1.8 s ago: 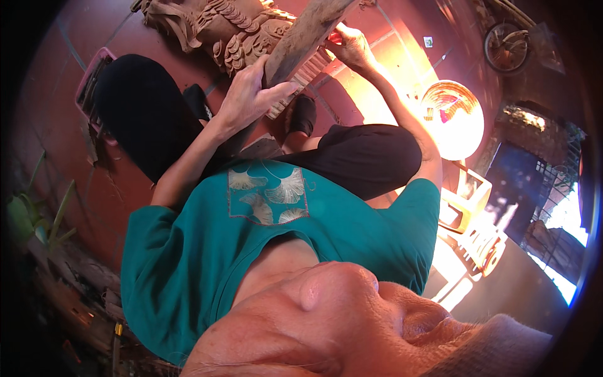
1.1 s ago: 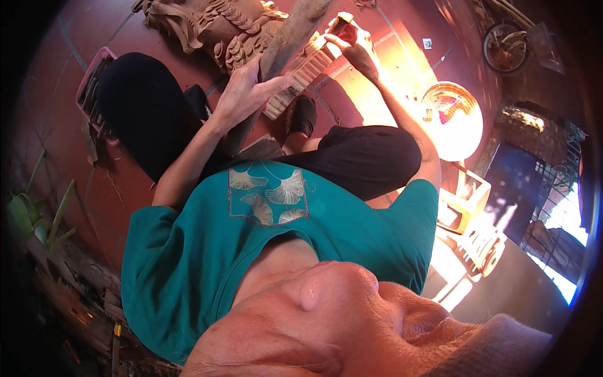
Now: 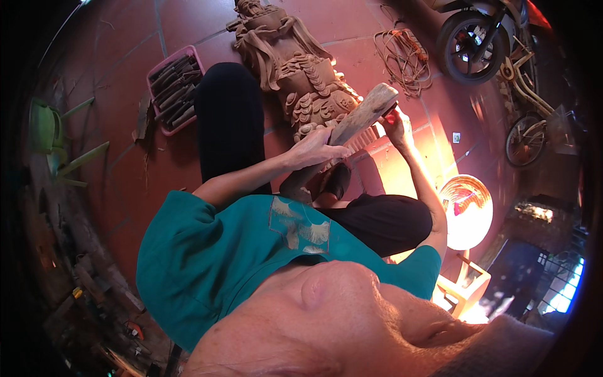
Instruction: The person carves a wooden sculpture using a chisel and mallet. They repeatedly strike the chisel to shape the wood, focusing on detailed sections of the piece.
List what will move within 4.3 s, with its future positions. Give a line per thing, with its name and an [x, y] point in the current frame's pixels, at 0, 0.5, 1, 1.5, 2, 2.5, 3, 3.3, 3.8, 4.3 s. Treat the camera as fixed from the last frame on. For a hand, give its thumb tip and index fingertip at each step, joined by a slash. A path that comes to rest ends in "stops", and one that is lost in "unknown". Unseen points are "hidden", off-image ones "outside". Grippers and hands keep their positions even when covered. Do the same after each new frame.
wooden-handled chisel: [387, 114] [393, 121] [393, 118] [390, 118] [390, 118] [391, 124] stops
left hand: [349, 152]/[339, 142] [353, 158]/[345, 154] [352, 157]/[344, 151] [347, 155]/[340, 149] [344, 153]/[337, 143] [345, 158]/[336, 139] stops

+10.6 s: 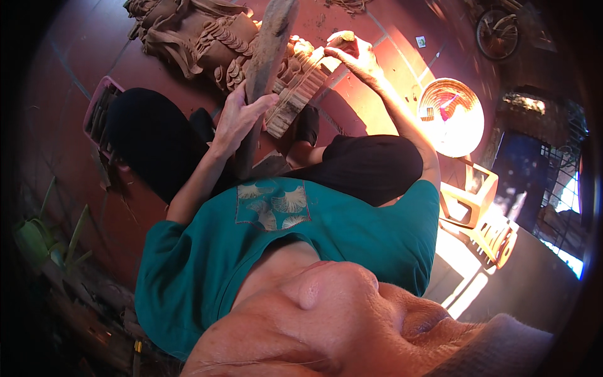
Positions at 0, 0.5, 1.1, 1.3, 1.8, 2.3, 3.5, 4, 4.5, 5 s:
long wooden mallet: [260, 80] [263, 79] [265, 80] [265, 80] [281, 81] [287, 86] [281, 80] [285, 81] [270, 83] [278, 79]
wooden-handled chisel: [337, 43] [338, 42] [337, 41] [336, 40] [328, 45] [335, 48] [325, 46] [331, 49] [333, 41] [322, 53]
left hand: [276, 95]/[267, 94] [278, 96]/[270, 95] [279, 96]/[271, 97] [279, 97]/[270, 98] [293, 106]/[285, 89] [298, 112]/[285, 94] [293, 104]/[282, 79] [296, 106]/[279, 84] [284, 102]/[274, 82] [291, 106]/[278, 82]
right hand: [328, 50]/[329, 42] [328, 48]/[330, 40] [322, 49]/[328, 39] [321, 51]/[328, 40] [317, 52]/[322, 41] [320, 54]/[324, 45] [313, 55]/[318, 39] [311, 55]/[324, 47] [319, 51]/[327, 44] [310, 62]/[315, 50]

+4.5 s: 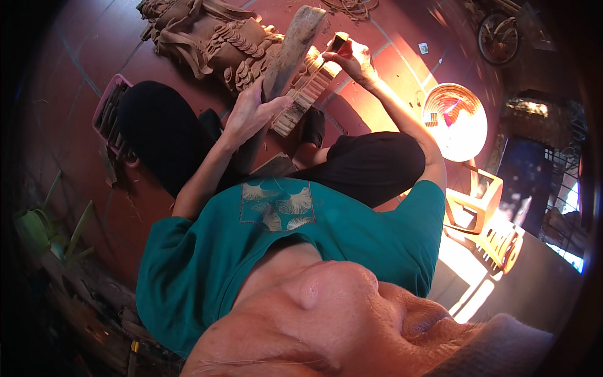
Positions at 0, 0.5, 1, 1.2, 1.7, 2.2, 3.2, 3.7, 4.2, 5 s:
wooden-handled chisel: [336, 44] [326, 56] [327, 60] [333, 45] [321, 58] [320, 65] [325, 48] [323, 53] [328, 55] [331, 45]
right hand: [323, 54]/[331, 47] [315, 64]/[319, 52] [311, 64]/[321, 56] [319, 52]/[332, 42] [309, 67]/[314, 52] [309, 73]/[311, 62] [312, 56]/[320, 45] [312, 61]/[320, 53] [311, 61]/[320, 53] [321, 53]/[326, 37]

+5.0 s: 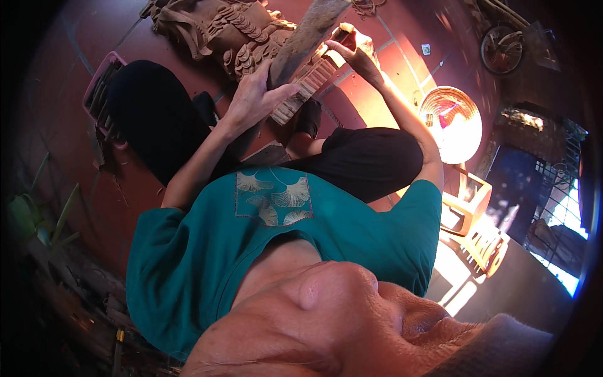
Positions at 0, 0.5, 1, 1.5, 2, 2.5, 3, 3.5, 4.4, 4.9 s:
long wooden mallet: [285, 64] [294, 57] [302, 32] [302, 34] [303, 27] [306, 17] [313, 18] [310, 24] [301, 14] [304, 15]
wooden-handled chisel: [338, 37] [342, 38] [337, 38] [349, 36] [347, 34] [340, 30] [342, 30] [349, 29] [332, 26] [348, 23]
left hand: [298, 86]/[283, 65] [308, 82]/[292, 60] [321, 54]/[304, 36] [313, 53]/[299, 46] [320, 46]/[301, 39] [327, 39]/[308, 23] [331, 42]/[309, 33] [328, 44]/[308, 37] [324, 29]/[301, 16] [318, 30]/[301, 32]
right hand: [327, 43]/[335, 28] [328, 44]/[335, 30] [323, 42]/[332, 35] [341, 37]/[348, 31] [333, 39]/[339, 34] [327, 39]/[335, 33] [326, 38]/[336, 35] [335, 32]/[344, 36] [322, 34]/[330, 29] [335, 24]/[343, 29]

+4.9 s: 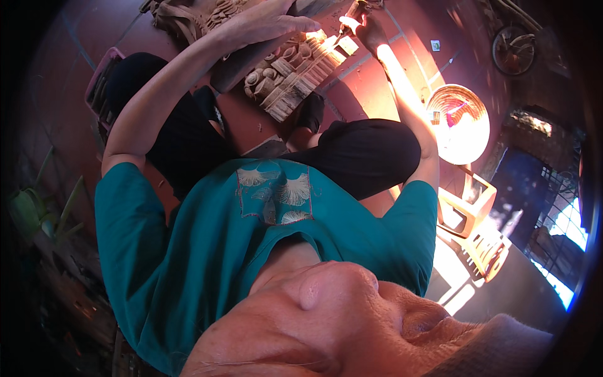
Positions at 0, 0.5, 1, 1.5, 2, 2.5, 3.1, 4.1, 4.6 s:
long wooden mallet: [300, 9] [306, 11] [305, 10] [305, 9] [289, 9] [281, 9] [274, 8] stops
wooden-handled chisel: [351, 16] [342, 23] [340, 25] [356, 17] [359, 21] [358, 23] [368, 21] [364, 22] [354, 23]
left hand: [313, 26]/[298, 27] [324, 32]/[305, 17] [316, 31]/[300, 16] [322, 32]/[302, 18] [315, 24]/[294, 23] [308, 21]/[288, 23] [306, 21]/[286, 23] [300, 26]/[283, 25] [297, 28]/[280, 27]
right hand: [338, 17]/[347, 22] [332, 23]/[343, 29] [328, 23]/[337, 22] [343, 17]/[358, 16] [341, 24]/[347, 24] [348, 22]/[353, 22] [358, 18]/[360, 20] [358, 20]/[360, 20] [351, 18]/[352, 18]

